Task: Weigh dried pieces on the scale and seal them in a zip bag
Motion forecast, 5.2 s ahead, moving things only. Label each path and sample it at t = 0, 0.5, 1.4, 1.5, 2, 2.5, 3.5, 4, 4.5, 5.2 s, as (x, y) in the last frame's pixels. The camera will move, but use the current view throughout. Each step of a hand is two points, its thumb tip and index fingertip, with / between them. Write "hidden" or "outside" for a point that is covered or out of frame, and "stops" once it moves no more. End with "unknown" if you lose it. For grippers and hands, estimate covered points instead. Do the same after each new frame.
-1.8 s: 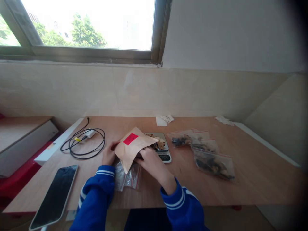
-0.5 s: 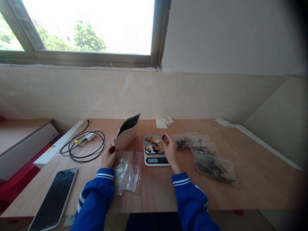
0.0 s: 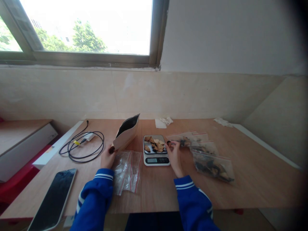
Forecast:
brown kraft paper pouch: (127, 134) (126, 134) (118, 130) (118, 130) (121, 132) (123, 133) stops
clear zip bag with red seal: (131, 171) (131, 171) (131, 171) (131, 171) (131, 171) (131, 171) (144, 171) (143, 155) (141, 155) (139, 154)
left hand: (117, 150)/(116, 146) (117, 150)/(117, 146) (114, 147)/(111, 144) (114, 147)/(111, 144) (117, 148)/(106, 138) (117, 146)/(104, 135) (138, 168)/(138, 164) (131, 147)/(130, 147) unknown
right hand: (166, 144)/(171, 142) (166, 144)/(167, 143) (155, 150)/(150, 145) (157, 149)/(152, 144) (170, 148)/(164, 146) (171, 149)/(165, 148) (148, 166)/(146, 169) (166, 152)/(164, 146) (153, 145)/(155, 139) (155, 144)/(157, 142)

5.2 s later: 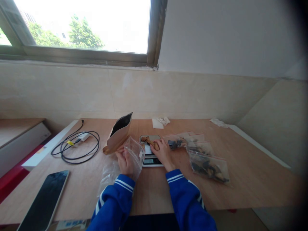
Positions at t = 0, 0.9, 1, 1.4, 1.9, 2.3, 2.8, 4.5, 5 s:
clear zip bag with red seal: (134, 156) (135, 161) (136, 161) (139, 161) (142, 161) (140, 159) (135, 155) (135, 158) (142, 159)
bunch of tan and dark dried pieces: (153, 144) (143, 144) (142, 143) (142, 146) (145, 149) (140, 158) (136, 162) (137, 165) (145, 163)
left hand: (126, 151)/(126, 148) (128, 152)/(128, 149) (128, 152)/(128, 150) (128, 152)/(128, 151) (143, 155)/(142, 148) (135, 152)/(134, 146) (127, 151)/(126, 146) (126, 154)/(125, 148) (130, 159)/(126, 151)
right hand: (152, 145)/(153, 143) (133, 147)/(138, 142) (133, 145)/(138, 141) (139, 135)/(136, 139) (153, 130)/(144, 137) (148, 135)/(139, 135) (141, 145)/(140, 138) (144, 149)/(146, 140) (150, 156)/(149, 152)

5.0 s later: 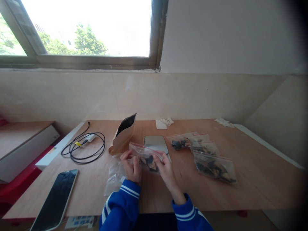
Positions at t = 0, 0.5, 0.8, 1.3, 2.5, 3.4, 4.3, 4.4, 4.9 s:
clear zip bag with red seal: (147, 158) (160, 167) (162, 167) (165, 168) (164, 168) (162, 169) (161, 170) stops
bunch of tan and dark dried pieces: (150, 162) (162, 170) (164, 170) (166, 171) (166, 172) (164, 173) (163, 174) stops
left hand: (135, 159)/(131, 151) (144, 155)/(144, 153) (146, 157)/(146, 155) (147, 157)/(147, 155) (150, 160)/(148, 159) (152, 162)/(152, 161) (150, 161)/(149, 161) (151, 162)/(149, 160) (153, 163)/(152, 162)
right hand: (155, 155)/(153, 152) (177, 160)/(166, 158) (181, 161)/(176, 160) (183, 163)/(179, 160) (179, 164)/(179, 162) (176, 164)/(173, 162) (174, 165)/(170, 162) (172, 165)/(169, 161) (168, 166)/(166, 164)

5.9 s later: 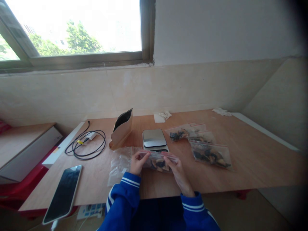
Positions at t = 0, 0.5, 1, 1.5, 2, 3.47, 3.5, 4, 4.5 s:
clear zip bag with red seal: (156, 161) (156, 161) (156, 162) (157, 162) (157, 163) (158, 163) (159, 163) (160, 163) (168, 155)
bunch of tan and dark dried pieces: (158, 164) (158, 164) (157, 164) (158, 164) (158, 167) (161, 165) (162, 165) (161, 166) (168, 158)
left hand: (150, 154)/(150, 153) (150, 155)/(150, 153) (152, 156)/(151, 155) (154, 157)/(153, 157) (156, 159)/(154, 159) (152, 155)/(154, 157) (152, 155)/(154, 157) (147, 152)/(153, 154) (143, 151)/(149, 155)
right hand: (164, 157)/(162, 153) (163, 158)/(160, 156) (161, 157)/(159, 156) (162, 156)/(160, 155) (159, 159)/(157, 158) (173, 153)/(166, 153) (174, 153)/(167, 154) (177, 154)/(168, 159) unknown

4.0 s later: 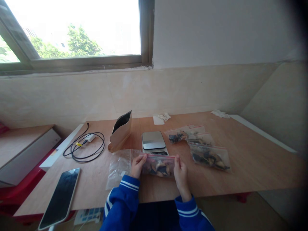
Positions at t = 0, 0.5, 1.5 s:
clear zip bag with red seal: (159, 166) (167, 157) (178, 145)
bunch of tan and dark dried pieces: (160, 169) (167, 161) (177, 148)
left hand: (146, 155)/(152, 157) (142, 154)/(148, 158) (122, 144)/(110, 138)

